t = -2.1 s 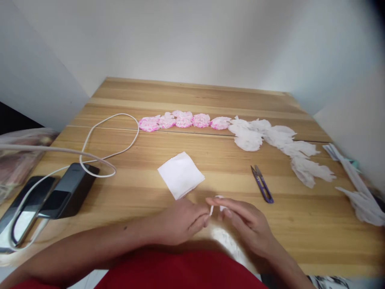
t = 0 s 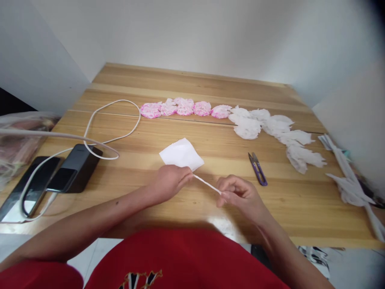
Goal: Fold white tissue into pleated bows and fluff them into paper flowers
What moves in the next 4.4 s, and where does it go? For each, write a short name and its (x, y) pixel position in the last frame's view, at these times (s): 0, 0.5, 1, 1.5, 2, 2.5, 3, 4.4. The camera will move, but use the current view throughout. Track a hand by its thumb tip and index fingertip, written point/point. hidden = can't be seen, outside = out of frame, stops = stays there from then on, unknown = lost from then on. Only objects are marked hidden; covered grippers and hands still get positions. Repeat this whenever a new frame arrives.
twisted white tissue strip: (207, 184) (204, 177) (210, 172) (206, 172) (211, 175) (206, 176) (208, 178) (205, 178)
left hand: (192, 176)/(187, 182) (197, 176)/(192, 188) (203, 182)/(198, 193) (201, 167)/(195, 179) (198, 169)/(192, 180) (202, 174)/(193, 186) (196, 175)/(192, 180) (197, 174)/(191, 186)
right hand: (219, 191)/(216, 189) (212, 180)/(205, 177) (218, 182)/(212, 179) (216, 177)/(209, 176) (224, 177)/(217, 176) (214, 181)/(207, 177) (222, 184)/(217, 183) (214, 185)/(205, 181)

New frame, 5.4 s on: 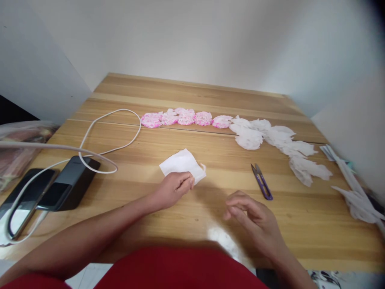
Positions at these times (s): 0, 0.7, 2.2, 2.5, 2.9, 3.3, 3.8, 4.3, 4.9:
twisted white tissue strip: (202, 170) (207, 184) (214, 207) (217, 202) (214, 197) (213, 207) (213, 200) (212, 199) (219, 202)
left hand: (194, 183)/(189, 194) (197, 180)/(190, 195) (200, 196)/(194, 205) (206, 218)/(199, 231) (199, 190)/(195, 202) (204, 221)/(197, 227) (199, 194)/(194, 203) (203, 210)/(197, 222) (201, 203)/(194, 206)
right hand: (229, 206)/(222, 203) (217, 185)/(214, 180) (224, 215)/(222, 228) (222, 196)/(214, 190) (228, 207)/(226, 215) (219, 202)/(209, 202) (227, 209)/(225, 218) (219, 198)/(210, 191) (231, 208)/(223, 220)

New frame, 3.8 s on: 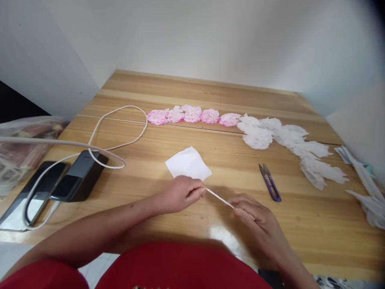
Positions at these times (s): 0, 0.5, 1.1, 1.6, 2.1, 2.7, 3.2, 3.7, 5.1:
twisted white tissue strip: (220, 198) (219, 198) (226, 201) (218, 197) (222, 199) (215, 202) (221, 201) (218, 204) (212, 189)
left hand: (205, 192)/(199, 201) (209, 208)/(203, 220) (207, 201)/(199, 204) (209, 207)/(205, 218) (207, 199)/(203, 207) (211, 214)/(205, 225) (207, 200)/(202, 212) (210, 217)/(202, 224) (204, 189)/(208, 193)
right hand: (234, 209)/(231, 217) (226, 197)/(216, 190) (239, 208)/(229, 219) (227, 198)/(218, 190) (235, 201)/(231, 203) (223, 201)/(212, 193) (233, 202)/(229, 202) (225, 200)/(216, 199) (213, 198)/(204, 190)

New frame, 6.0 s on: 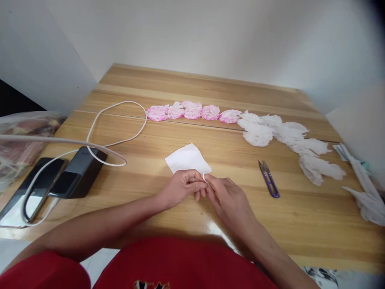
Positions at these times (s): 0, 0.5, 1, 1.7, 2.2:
twisted white tissue strip: (204, 176) (205, 177) (213, 200) (245, 169) (247, 171)
left hand: (211, 185)/(203, 189) (214, 187)/(207, 192) (221, 205)/(212, 207) (237, 166)/(236, 168) (241, 178)/(244, 171)
right hand: (211, 187)/(203, 178) (210, 189)/(202, 181) (218, 198)/(218, 201) (273, 180)/(270, 172) (272, 185)/(266, 179)

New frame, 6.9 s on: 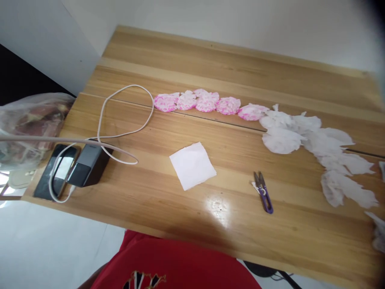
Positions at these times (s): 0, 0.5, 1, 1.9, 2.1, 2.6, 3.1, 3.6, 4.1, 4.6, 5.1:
white tissue square: (192, 165) (192, 165) (192, 165) (209, 173) (212, 177) (219, 139) (207, 143) (219, 131) (219, 134) (219, 136) (225, 146)

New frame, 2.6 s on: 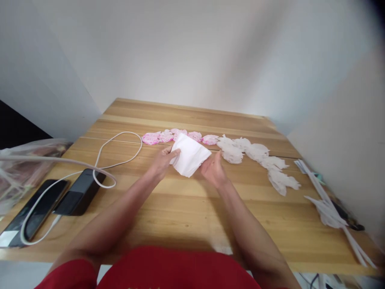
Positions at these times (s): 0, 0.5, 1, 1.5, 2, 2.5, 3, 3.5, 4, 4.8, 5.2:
white tissue square: (190, 155) (184, 160) (187, 148) (187, 149) (187, 150) (193, 157) (191, 156) (190, 157) (188, 159) (185, 185) (190, 191)
left hand: (182, 150)/(181, 150) (180, 159)/(178, 154) (179, 140)/(179, 135) (178, 141)/(179, 135) (180, 143)/(179, 139) (178, 144)/(180, 152) (174, 144)/(167, 155) (173, 143)/(167, 155) (172, 144)/(169, 154) (179, 176)/(184, 166) (186, 186)/(191, 172)
right hand: (219, 148)/(191, 147) (194, 159)/(195, 151) (216, 147)/(210, 146) (208, 151)/(214, 145) (204, 146)/(212, 139) (216, 144)/(210, 149) (215, 144)/(209, 150) (205, 148)/(205, 157) (204, 150)/(208, 162) (192, 198)/(186, 187) (200, 175)/(197, 163)

